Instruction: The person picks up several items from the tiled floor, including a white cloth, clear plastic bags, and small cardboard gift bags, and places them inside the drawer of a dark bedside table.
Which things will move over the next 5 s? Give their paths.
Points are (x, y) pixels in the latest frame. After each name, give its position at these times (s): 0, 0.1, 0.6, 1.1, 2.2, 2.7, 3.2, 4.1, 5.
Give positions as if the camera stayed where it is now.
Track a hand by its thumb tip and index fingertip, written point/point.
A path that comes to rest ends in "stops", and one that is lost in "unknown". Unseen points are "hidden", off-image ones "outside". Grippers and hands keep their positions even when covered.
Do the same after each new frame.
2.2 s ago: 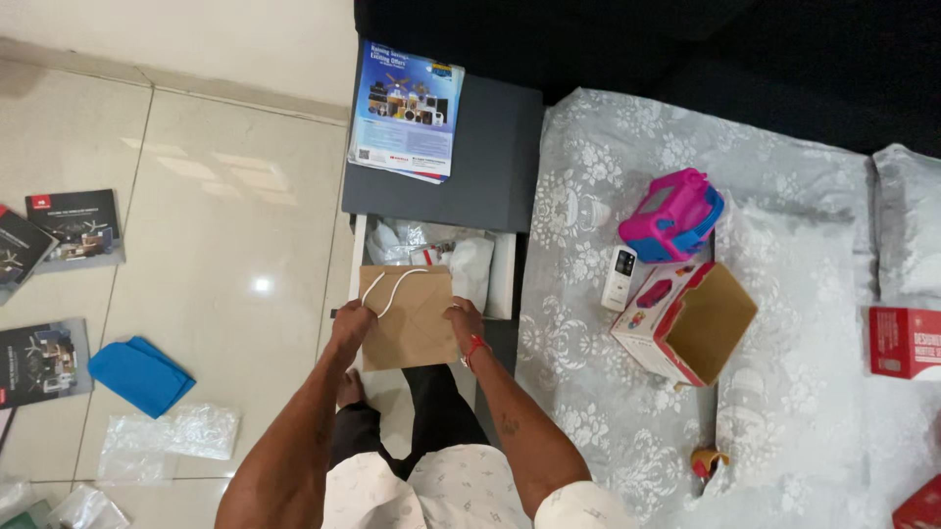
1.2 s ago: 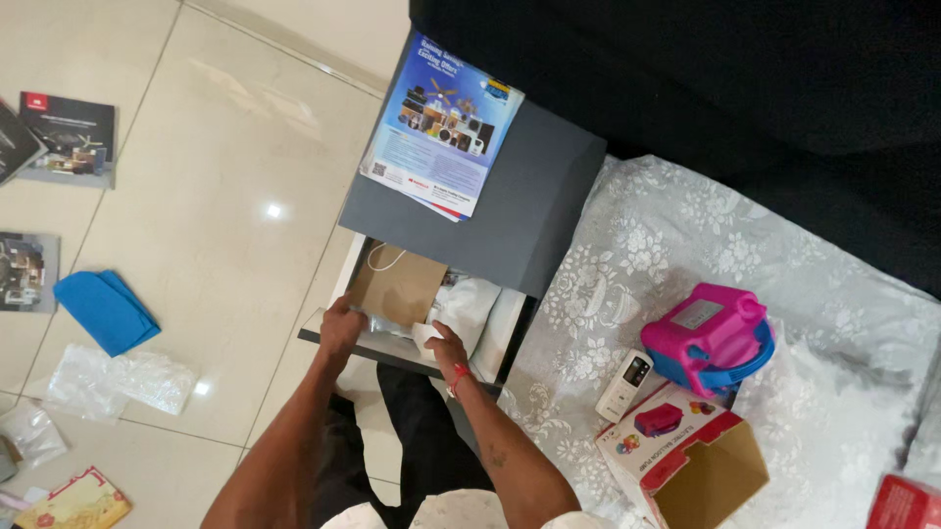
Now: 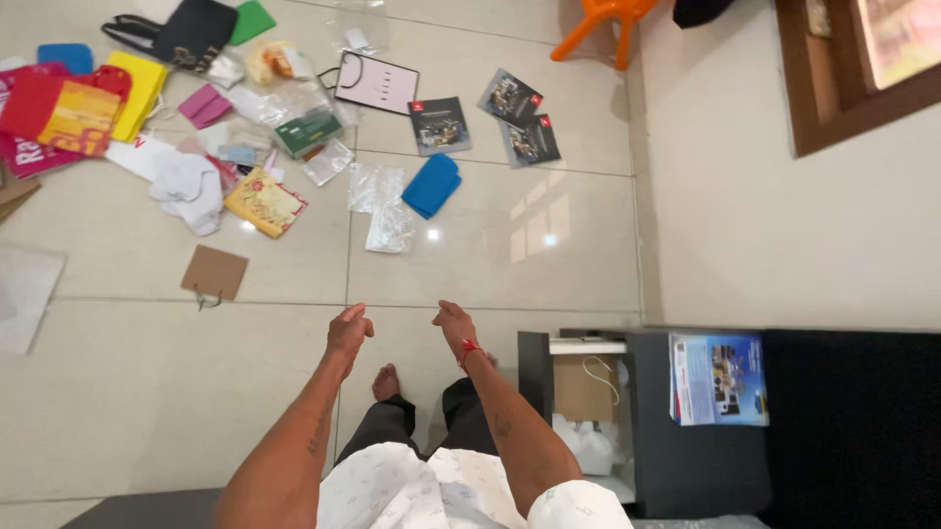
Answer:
brown paper bag with black handles: (215, 273) (215, 273) (215, 273) (215, 273) (215, 273) (215, 273) (190, 289) (200, 298) (174, 280)
left hand: (369, 330)/(362, 306) (341, 338)/(334, 315) (275, 366)/(267, 347) (223, 335)/(217, 326) (111, 352)/(114, 342) (118, 310)/(119, 306) (171, 303)/(170, 309) (171, 316)/(174, 318) (116, 294)/(127, 291)
right hand: (436, 319)/(440, 304) (411, 317)/(415, 301) (333, 321)/(336, 306) (264, 280)/(267, 267) (184, 290)/(178, 284) (167, 259)/(174, 257) (182, 265)/(193, 259) (194, 275)/(200, 268) (173, 254)/(177, 259)

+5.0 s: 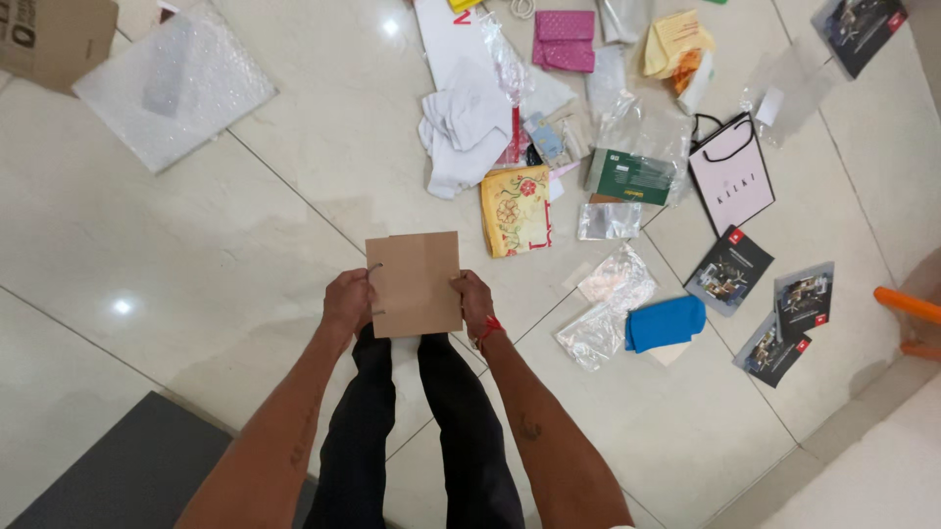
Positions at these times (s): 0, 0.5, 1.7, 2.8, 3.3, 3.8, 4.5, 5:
brown paper bag with black handles: (415, 284) (414, 312) outside outside outside outside outside hidden
left hand: (366, 288)/(371, 276) (396, 340)/(401, 319) outside outside outside outside outside outside/(502, 511)
right hand: (452, 279)/(446, 279) (465, 329)/(463, 315) outside outside outside outside outside outside/(574, 497)

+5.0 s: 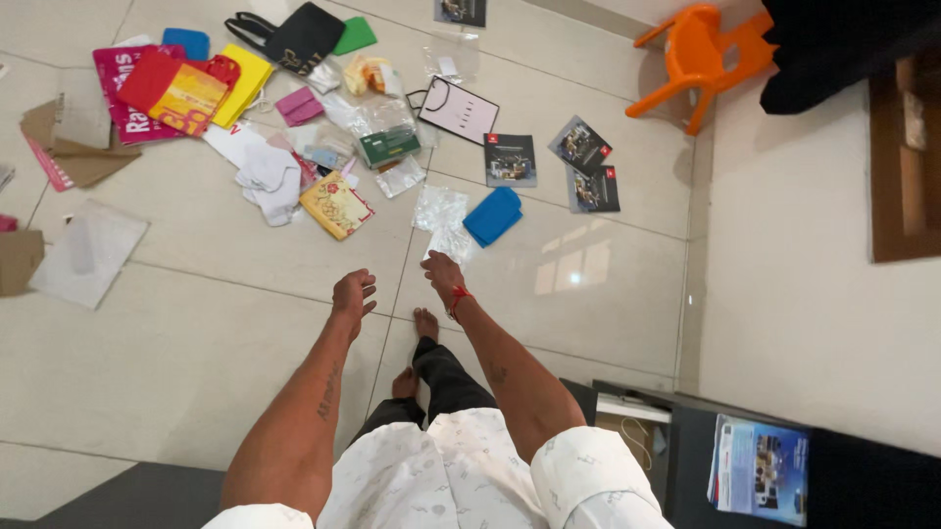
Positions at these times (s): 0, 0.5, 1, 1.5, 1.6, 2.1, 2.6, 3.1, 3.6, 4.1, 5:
red and yellow tote bag: (174, 93) (174, 93) (174, 93) (174, 93) (174, 93) (174, 93) (174, 93) (174, 93) (174, 93) (174, 93) (145, 23)
left hand: (363, 272)/(367, 271) (274, 249)/(283, 248) (143, 150)/(166, 153) (103, 136)/(125, 140) (98, 137)/(120, 141) (96, 152)/(123, 159) (118, 159)/(142, 163) (120, 184)/(142, 189) (84, 138)/(113, 144) (120, 110)/(134, 119) (122, 65)/(105, 67)
right hand: (431, 257)/(428, 251) (356, 198)/(356, 199) (235, 80)/(248, 87) (197, 80)/(210, 88) (192, 79)/(205, 88) (174, 83)/(189, 94) (187, 90)/(201, 100) (210, 113)/(223, 121) (209, 106)/(216, 115) (213, 94)/(220, 105) (253, 109)/(256, 114)

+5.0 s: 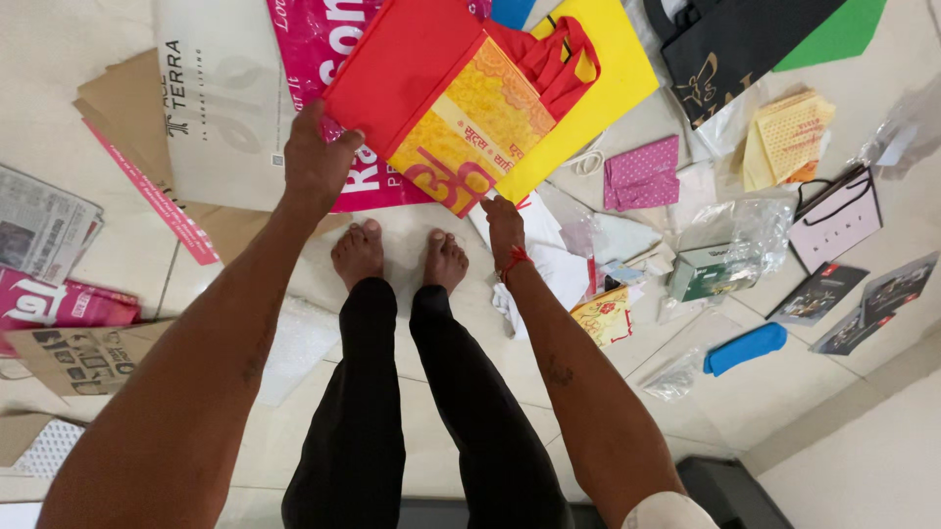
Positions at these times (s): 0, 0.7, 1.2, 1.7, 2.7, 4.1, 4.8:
red and yellow tote bag: (438, 97) (441, 117) (426, 175) (482, 400) outside outside outside
left hand: (355, 134)/(320, 104) (341, 138)/(339, 134) (313, 163)/(329, 154) (364, 278)/(380, 261) outside/(596, 517) outside outside
right hand: (488, 203)/(484, 200) (482, 196)/(483, 197) (499, 229)/(500, 223) (529, 334)/(540, 310) outside outside outside

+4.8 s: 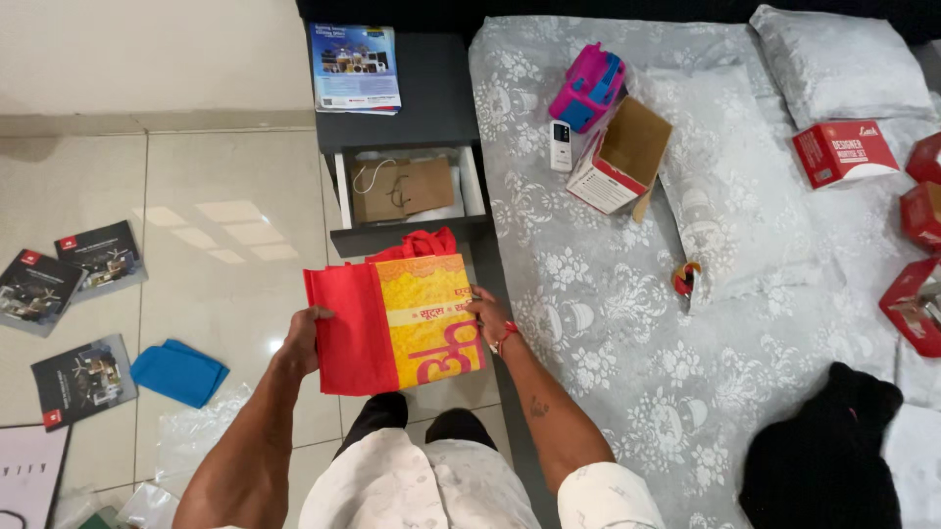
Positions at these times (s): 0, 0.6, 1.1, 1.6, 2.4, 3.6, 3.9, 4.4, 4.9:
red and yellow tote bag: (394, 323) (414, 252) (430, 226) (432, 210) (436, 210) (407, 175) (407, 175) (407, 175) hidden
left hand: (329, 310)/(335, 311) (360, 230)/(369, 237) (388, 213)/(387, 219) (395, 212)/(386, 216) (418, 235)/(415, 218) (308, 292)/(289, 299) (269, 382)/(250, 394) outside outside
right hand: (465, 306)/(462, 285) (476, 236)/(474, 226) (484, 227)/(486, 215) (482, 201)/(485, 190) (467, 227)/(466, 211) (356, 242)/(339, 224) (298, 309)/(274, 295) (274, 449)/(243, 446) (295, 500)/(267, 502)

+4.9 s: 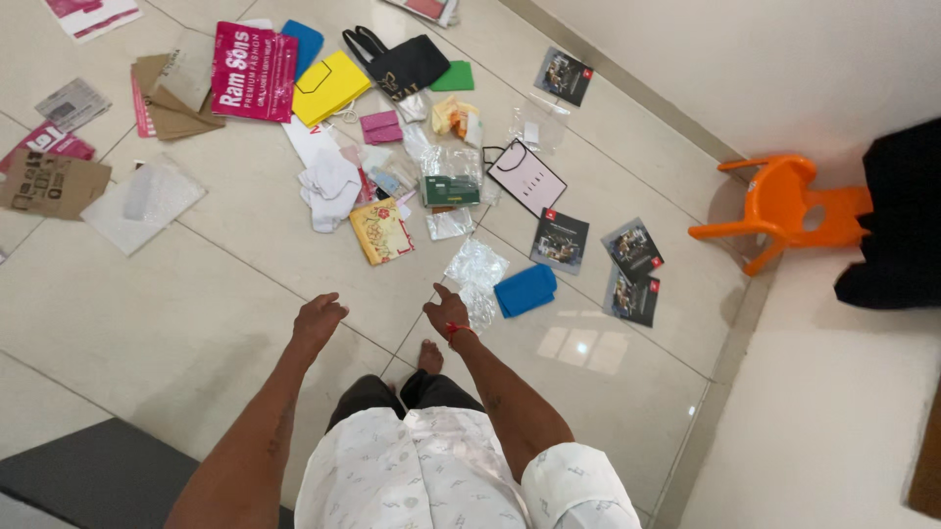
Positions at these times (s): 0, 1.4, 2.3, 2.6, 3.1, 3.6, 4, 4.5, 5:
bubble wrap pouch: (143, 204) (143, 204) (143, 204) (143, 204) (143, 204) (133, 116) (134, 116) (163, 122) (258, 97)
left hand: (345, 309)/(335, 297) (271, 178)/(263, 173) (183, 206)/(179, 207) (151, 193)/(148, 196) (156, 184)/(149, 189) (117, 161)/(90, 165) (107, 155)/(101, 163) (134, 166)/(128, 178) (231, 154)/(231, 154)
right hand: (427, 306)/(437, 284) (347, 148)/(356, 129) (258, 155)/(268, 142) (226, 138)/(237, 129) (233, 141)/(242, 136) (196, 117)/(214, 108) (198, 109)/(213, 107) (245, 113)/(252, 103) (344, 91)/(352, 81)

